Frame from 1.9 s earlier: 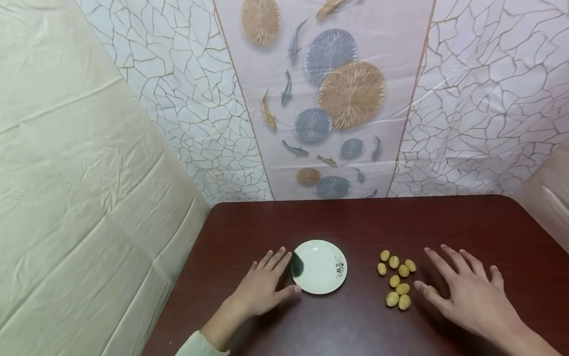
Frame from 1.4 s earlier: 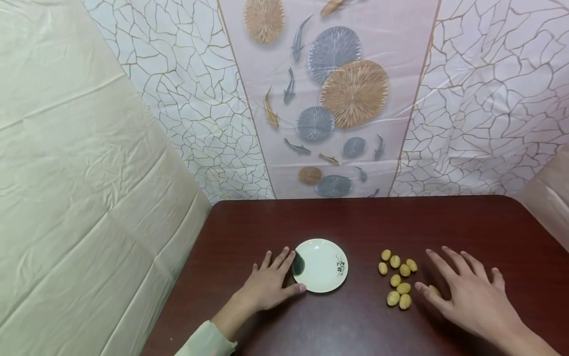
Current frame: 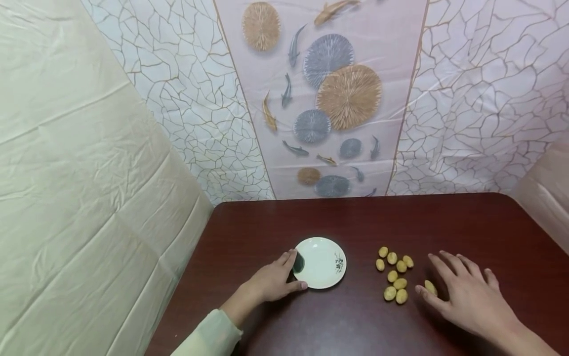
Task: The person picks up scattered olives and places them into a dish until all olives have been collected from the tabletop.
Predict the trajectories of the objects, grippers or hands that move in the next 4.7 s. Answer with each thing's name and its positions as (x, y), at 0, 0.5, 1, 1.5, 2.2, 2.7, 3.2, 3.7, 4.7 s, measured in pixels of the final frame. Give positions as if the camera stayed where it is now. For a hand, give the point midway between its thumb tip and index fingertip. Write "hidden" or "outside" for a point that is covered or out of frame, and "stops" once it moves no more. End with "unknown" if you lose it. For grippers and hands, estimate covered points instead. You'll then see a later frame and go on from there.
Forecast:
yellow olive: (430, 287) (430, 287) (429, 287) (427, 288) (423, 289) (424, 286) (416, 277) (408, 273) (386, 267)
right hand: (425, 271) (427, 279) (433, 287) (427, 288) (421, 288) (422, 286) (415, 278) (407, 274) (386, 266)

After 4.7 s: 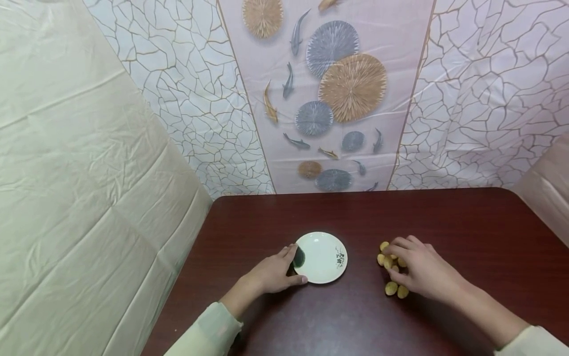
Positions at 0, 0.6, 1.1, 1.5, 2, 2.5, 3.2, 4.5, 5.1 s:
yellow olive: (389, 263) (375, 262) (364, 259) (358, 259) (353, 258) (349, 258) (344, 258) (319, 265) (319, 265)
right hand: (389, 262) (376, 262) (365, 258) (359, 258) (353, 257) (350, 257) (346, 258) (343, 258) (351, 259)

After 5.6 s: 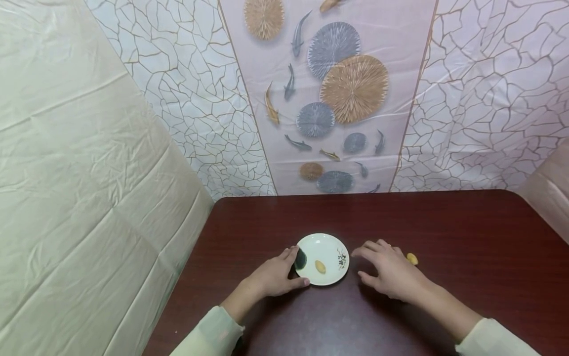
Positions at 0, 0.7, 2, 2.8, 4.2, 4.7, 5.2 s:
yellow olive: hidden hidden (396, 273) (395, 272) (393, 271) (390, 268) (386, 265)
right hand: (359, 264) (370, 265) (386, 269) (392, 272) (392, 273) (390, 270) (386, 267)

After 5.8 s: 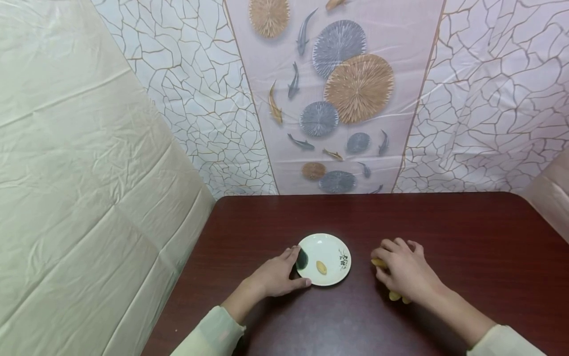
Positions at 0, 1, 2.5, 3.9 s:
yellow olive: (379, 263) (358, 263) (341, 267) (330, 265)
right hand: (379, 264) (360, 263) (342, 268) (340, 270)

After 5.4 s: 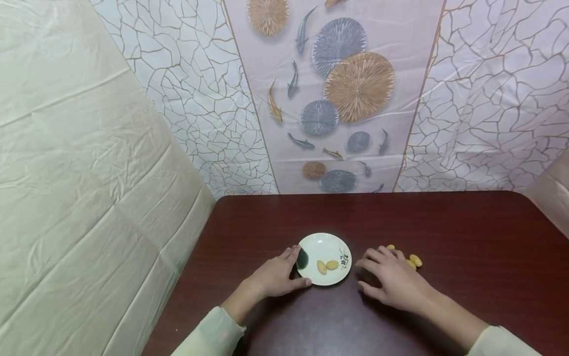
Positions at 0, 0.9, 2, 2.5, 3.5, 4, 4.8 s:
yellow olive: hidden hidden (397, 293) (397, 292) (396, 290) (392, 286) (382, 282)
right hand: (362, 274) (378, 282) (392, 292) (392, 287) (392, 288) (389, 286) (381, 283)

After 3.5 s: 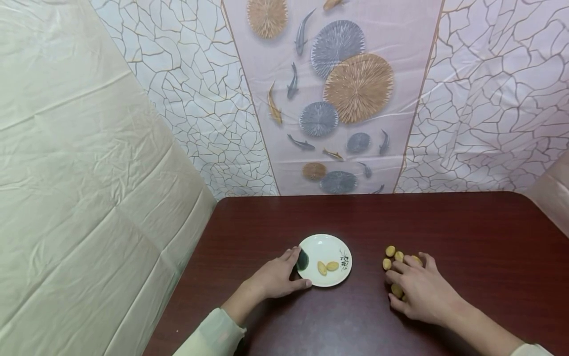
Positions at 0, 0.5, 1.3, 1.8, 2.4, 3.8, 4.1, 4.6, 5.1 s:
yellow olive: (397, 291) (392, 287) (382, 283) (375, 280) (368, 277) (349, 275) (346, 275) (342, 274) (339, 274)
right hand: (392, 289) (389, 287) (381, 284) (373, 282) (365, 279) (348, 274) (345, 273) (341, 274) (339, 275)

